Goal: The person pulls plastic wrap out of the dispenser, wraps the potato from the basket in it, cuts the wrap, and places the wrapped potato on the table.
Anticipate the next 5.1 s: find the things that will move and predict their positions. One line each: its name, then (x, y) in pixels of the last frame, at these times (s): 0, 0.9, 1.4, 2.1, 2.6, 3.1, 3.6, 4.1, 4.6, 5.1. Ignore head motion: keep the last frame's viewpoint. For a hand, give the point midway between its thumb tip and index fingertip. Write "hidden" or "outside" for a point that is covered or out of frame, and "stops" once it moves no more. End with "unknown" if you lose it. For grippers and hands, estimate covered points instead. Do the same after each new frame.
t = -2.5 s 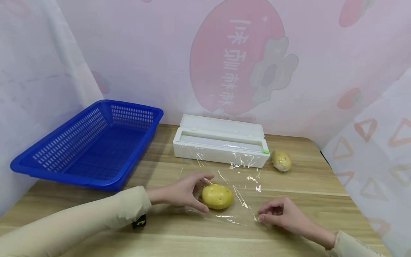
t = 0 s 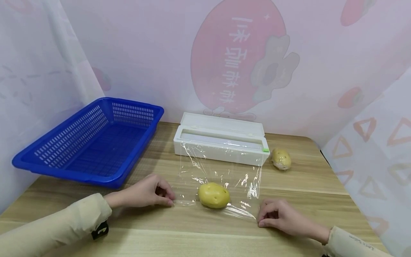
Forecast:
yellow potato: (214, 195) (214, 195) (214, 195) (214, 195) (216, 194) (216, 190) (216, 187) (216, 183) (218, 180) (216, 175)
clear plastic wrap sheet: (220, 183) (219, 180) (220, 179) (222, 180) (222, 179) (220, 178) (219, 175) (219, 172) (219, 169) (218, 167)
left hand: (167, 202) (164, 195) (168, 190) (197, 195) (208, 194) (208, 188) (207, 183) (206, 170) (206, 179) (206, 175)
right hand: (251, 223) (258, 212) (253, 203) (253, 203) (254, 201) (239, 196) (220, 190) (218, 183) (218, 179) (215, 174)

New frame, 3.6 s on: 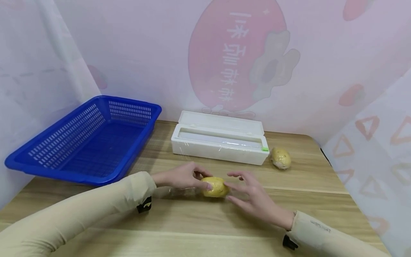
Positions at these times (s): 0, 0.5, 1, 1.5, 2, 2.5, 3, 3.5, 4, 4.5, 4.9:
yellow potato: (214, 187) (214, 183) (216, 180) (215, 175) (215, 173) (215, 170) (214, 167) (216, 166) (216, 163) (217, 160) (217, 159)
clear plastic wrap sheet: (218, 175) (217, 172) (217, 169) (217, 166) (217, 165) (217, 163) (217, 162) (217, 161) (218, 159) stops
left hand: (205, 183) (204, 170) (205, 179) (204, 175) (205, 172) (203, 166) (204, 161) (204, 167) (204, 165) (206, 161) (204, 160)
right hand: (218, 190) (217, 183) (216, 179) (213, 174) (210, 175) (212, 171) (211, 169) (212, 166) (215, 166) (213, 163) (215, 161)

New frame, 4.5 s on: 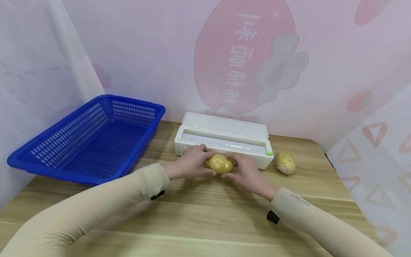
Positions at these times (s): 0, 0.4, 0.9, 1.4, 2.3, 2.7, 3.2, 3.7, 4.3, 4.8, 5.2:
clear plastic wrap sheet: (221, 161) (221, 159) (222, 159) (222, 159) (222, 162) (225, 165) stops
left hand: (209, 163) (207, 162) (210, 163) (208, 167) (207, 168) (208, 166) (210, 164) (235, 160) (261, 152) (261, 154) (258, 155)
right hand: (216, 166) (218, 164) (217, 163) (218, 164) (218, 170) (244, 155) (257, 153) stops

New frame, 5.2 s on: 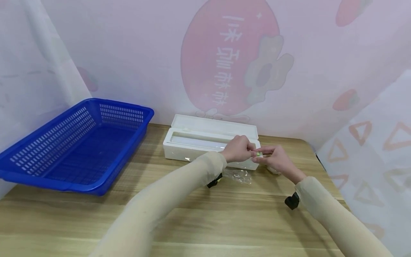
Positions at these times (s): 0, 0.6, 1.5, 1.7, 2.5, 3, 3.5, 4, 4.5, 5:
clear plastic wrap sheet: (237, 175) (237, 175) (237, 175) (237, 175) (237, 175) (237, 175) (237, 175) (237, 175) (213, 163) (214, 163)
green slide cutter: (259, 153) (256, 153) (228, 150) (203, 146) (188, 144) (181, 142) (172, 140) (173, 140) hidden hidden
left hand: (247, 155) (246, 155) (218, 151) (194, 147) (181, 144) (176, 143) (167, 141) (169, 141) (172, 144) (174, 145)

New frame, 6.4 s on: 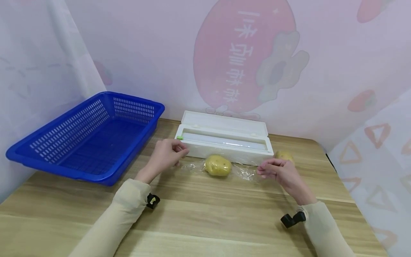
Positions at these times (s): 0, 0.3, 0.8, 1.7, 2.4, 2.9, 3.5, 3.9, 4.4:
clear plastic wrap sheet: (221, 166) (220, 167) (221, 168) (221, 171) (221, 171) (221, 171) (221, 171) (226, 172) (232, 182)
left hand: (181, 151) (180, 152) (178, 153) (180, 168) (182, 170) (182, 171) (184, 170) (207, 166) (209, 165)
right hand: (253, 165) (252, 169) (252, 167) (250, 173) (246, 174) (245, 176) (245, 174) (227, 160) (217, 165)

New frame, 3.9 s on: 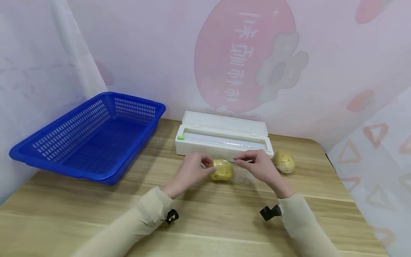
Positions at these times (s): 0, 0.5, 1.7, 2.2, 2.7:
clear plastic wrap sheet: (227, 172) (232, 181) (221, 198) stops
left hand: (207, 166) (210, 164) (216, 176) stops
right hand: (228, 160) (217, 165) (215, 172) stops

